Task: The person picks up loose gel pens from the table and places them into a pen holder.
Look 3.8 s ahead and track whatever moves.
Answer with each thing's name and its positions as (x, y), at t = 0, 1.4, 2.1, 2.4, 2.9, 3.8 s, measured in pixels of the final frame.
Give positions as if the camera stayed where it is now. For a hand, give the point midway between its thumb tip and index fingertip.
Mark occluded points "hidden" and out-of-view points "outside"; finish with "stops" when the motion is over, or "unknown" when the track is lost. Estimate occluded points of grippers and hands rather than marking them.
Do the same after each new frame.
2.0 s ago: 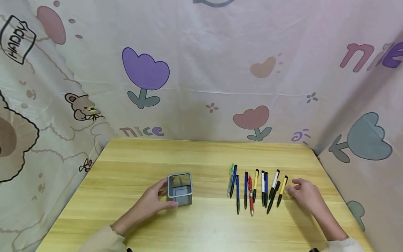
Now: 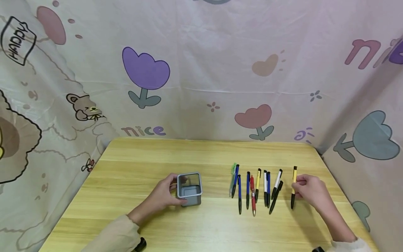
gray mesh pen holder: (190, 189) (199, 190) (202, 190) (204, 191) (208, 192) (212, 192)
yellow pen with black grip: (293, 187) (270, 171) (252, 169) (242, 169) (225, 170) (208, 179)
left hand: (180, 192) (189, 194) (193, 195) (195, 195) (198, 196) (202, 195)
right hand: (294, 184) (269, 169) (250, 166) (239, 165) (222, 167) (203, 177)

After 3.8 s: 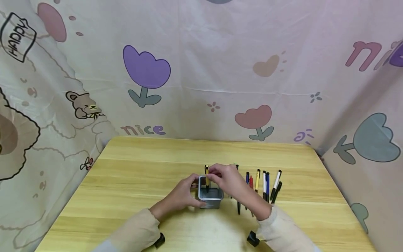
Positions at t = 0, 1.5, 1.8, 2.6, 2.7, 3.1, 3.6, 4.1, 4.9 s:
black pen: (276, 194) (276, 194) (276, 194) (276, 194) (276, 194) (276, 194) (275, 200) (276, 200) (292, 207)
right hand: (202, 177) (204, 176) (214, 173) (258, 176) (264, 177) (274, 182) (279, 188) (277, 192) (284, 196)

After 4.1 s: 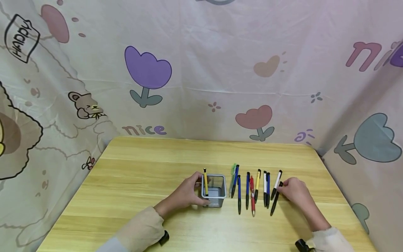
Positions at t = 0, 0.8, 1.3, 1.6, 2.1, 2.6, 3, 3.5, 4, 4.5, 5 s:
black pen: (276, 199) (291, 204) (291, 201) (288, 195) (274, 182) (259, 173) (247, 166) (231, 163) (217, 169) (211, 177) (209, 181)
right hand: (278, 192) (284, 196) (283, 189) (281, 183) (271, 172) (258, 163) (245, 158) (230, 156) (214, 163) (207, 171) (204, 176)

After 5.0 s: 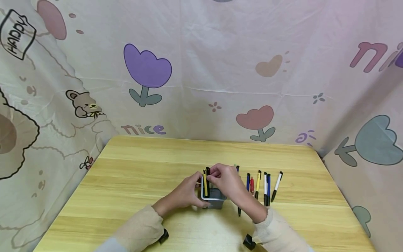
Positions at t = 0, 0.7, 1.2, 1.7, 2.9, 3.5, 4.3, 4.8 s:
white pen with black grip: (277, 186) (277, 186) (277, 186) (277, 186) (278, 185) (284, 187) (279, 173) (267, 163)
right hand: (204, 178) (204, 181) (212, 180) (240, 174) (275, 182) (278, 187) (275, 173) (260, 166)

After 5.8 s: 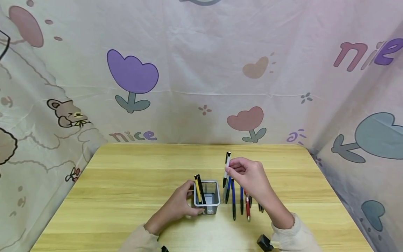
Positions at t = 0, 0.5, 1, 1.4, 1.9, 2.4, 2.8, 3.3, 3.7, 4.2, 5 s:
white pen with black grip: (226, 169) (214, 174) (207, 183) (205, 185) (204, 185) (204, 188) stops
right hand: (223, 170) (210, 174) (201, 182) (200, 184) (199, 186) (199, 189) (199, 188) (204, 186) (214, 183) (227, 180) (253, 178)

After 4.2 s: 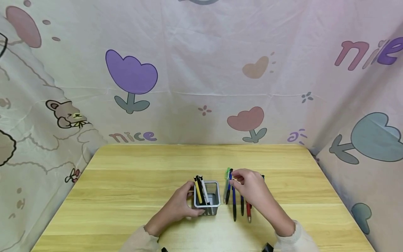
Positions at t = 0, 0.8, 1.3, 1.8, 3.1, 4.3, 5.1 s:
blue pen with black grip: (262, 193) (262, 193) (264, 194) (267, 195) (273, 193) (247, 179) (228, 172)
right hand: (227, 181) (254, 179) (262, 182) (264, 188) (268, 183) (244, 167) (228, 165)

